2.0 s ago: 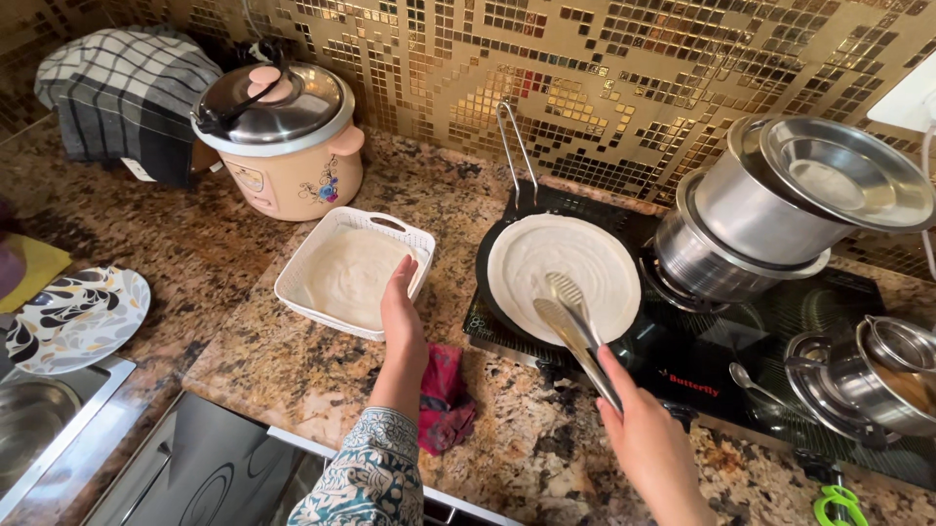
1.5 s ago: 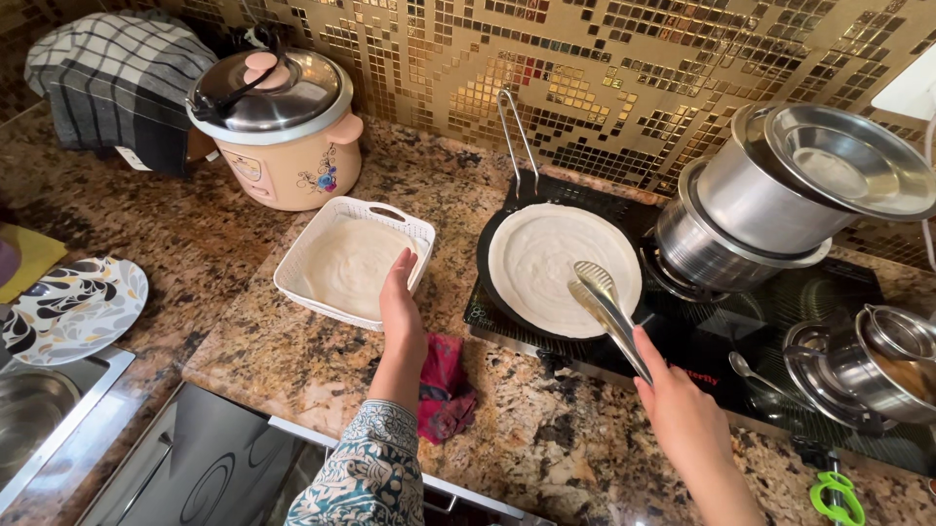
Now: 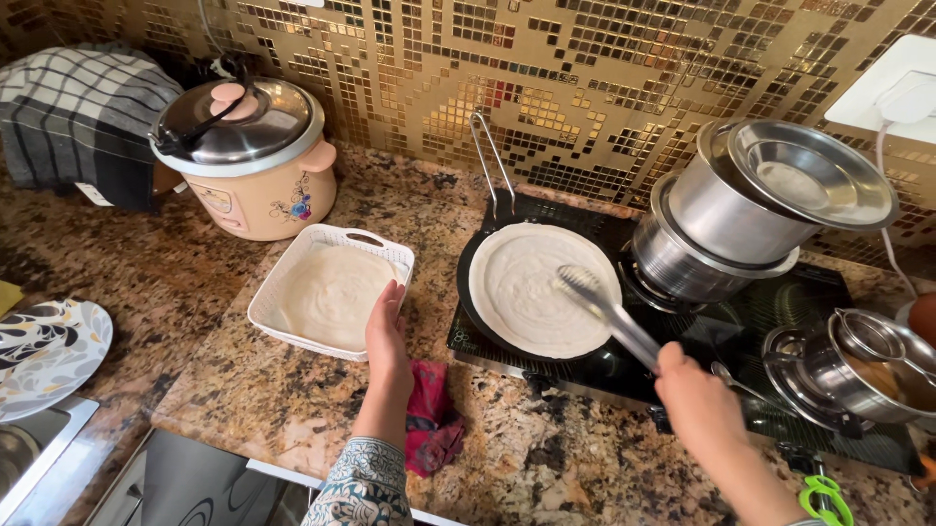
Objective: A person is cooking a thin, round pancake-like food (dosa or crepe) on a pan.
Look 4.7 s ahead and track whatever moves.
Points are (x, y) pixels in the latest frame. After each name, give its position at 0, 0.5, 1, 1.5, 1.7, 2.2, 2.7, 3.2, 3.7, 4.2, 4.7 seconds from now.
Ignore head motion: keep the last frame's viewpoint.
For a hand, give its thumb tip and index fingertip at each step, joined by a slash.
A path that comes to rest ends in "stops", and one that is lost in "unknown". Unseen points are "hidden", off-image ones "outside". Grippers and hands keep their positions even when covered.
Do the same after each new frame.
metal tongs: (614, 317) (592, 340) (592, 340) (610, 317) (634, 313) (626, 314) (628, 315) (630, 313) (645, 295) (626, 297) (638, 292)
left hand: (386, 301)/(394, 282) (387, 303)/(396, 281) (384, 307)/(392, 283) (394, 318)/(396, 289) (400, 324)/(401, 294) (422, 357)/(417, 324) (443, 400)/(423, 329) (395, 384)/(403, 322) (401, 397)/(386, 324) (384, 375)/(374, 323) (392, 383)/(376, 325)
right hand: (661, 384)/(670, 383) (660, 406)/(652, 396) (658, 401)/(652, 397) (661, 381)/(669, 376) (685, 366)/(692, 364) (686, 375)/(682, 366) (694, 371)/(685, 361) (699, 376)/(692, 367) (693, 360)/(707, 358) (695, 366)/(686, 352) (707, 346)/(699, 343)

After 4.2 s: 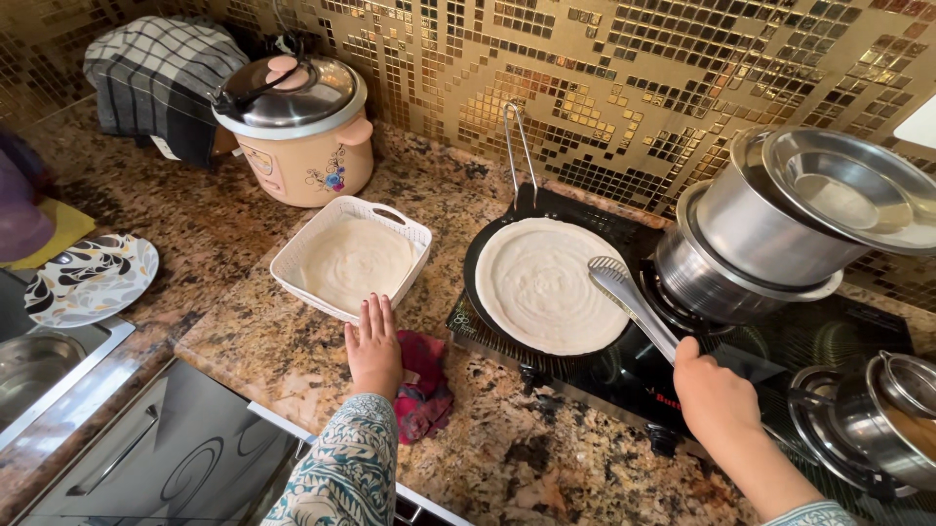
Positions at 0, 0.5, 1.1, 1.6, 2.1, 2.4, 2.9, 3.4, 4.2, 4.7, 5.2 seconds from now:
metal tongs: (638, 307) (646, 300) (552, 264) (534, 279) (511, 310) (524, 325) (546, 328) (591, 349) (640, 279) (614, 260) (588, 245)
left hand: (385, 349)/(383, 297) (392, 358)/(384, 299) (380, 350)/(384, 300) (378, 350)/(385, 298) (403, 371)/(383, 297) (404, 368)/(382, 297) (390, 358)/(384, 297) (407, 360)/(385, 298) (390, 338)/(384, 297) (380, 349)/(386, 301) (382, 346)/(387, 298)
right hand: (702, 390)/(694, 374) (712, 367)/(705, 362) (561, 325)/(581, 283) (546, 339)/(562, 300) (523, 380)/(542, 332) (539, 404)/(558, 348) (566, 409)/(584, 352) (615, 427)/(628, 375) (649, 348)/(673, 305) (623, 319)/(642, 281) (598, 301)/(616, 266)

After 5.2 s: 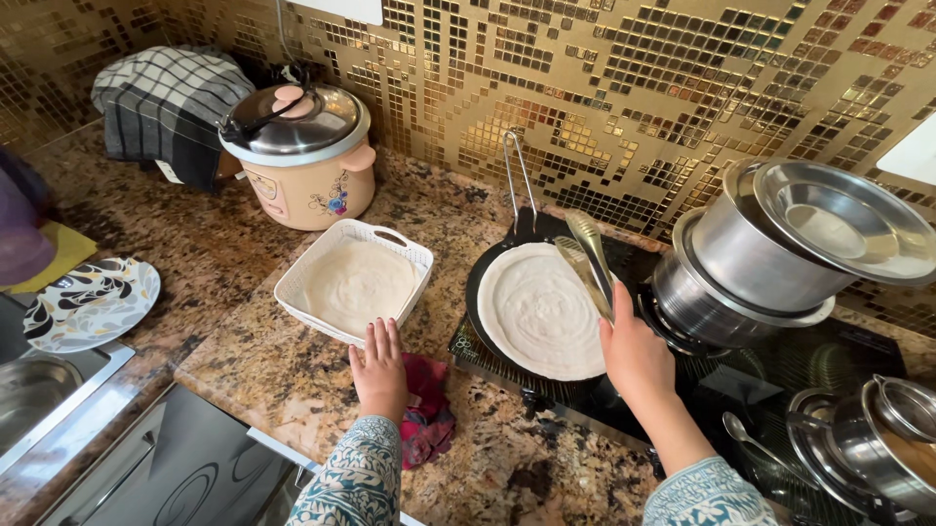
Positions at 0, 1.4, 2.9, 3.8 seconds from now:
metal tongs: (592, 269) (528, 295) (581, 328) (581, 337)
right hand: (603, 324)/(619, 289) (552, 353)/(557, 309) (602, 396)/(610, 342) (603, 416)/(613, 354)

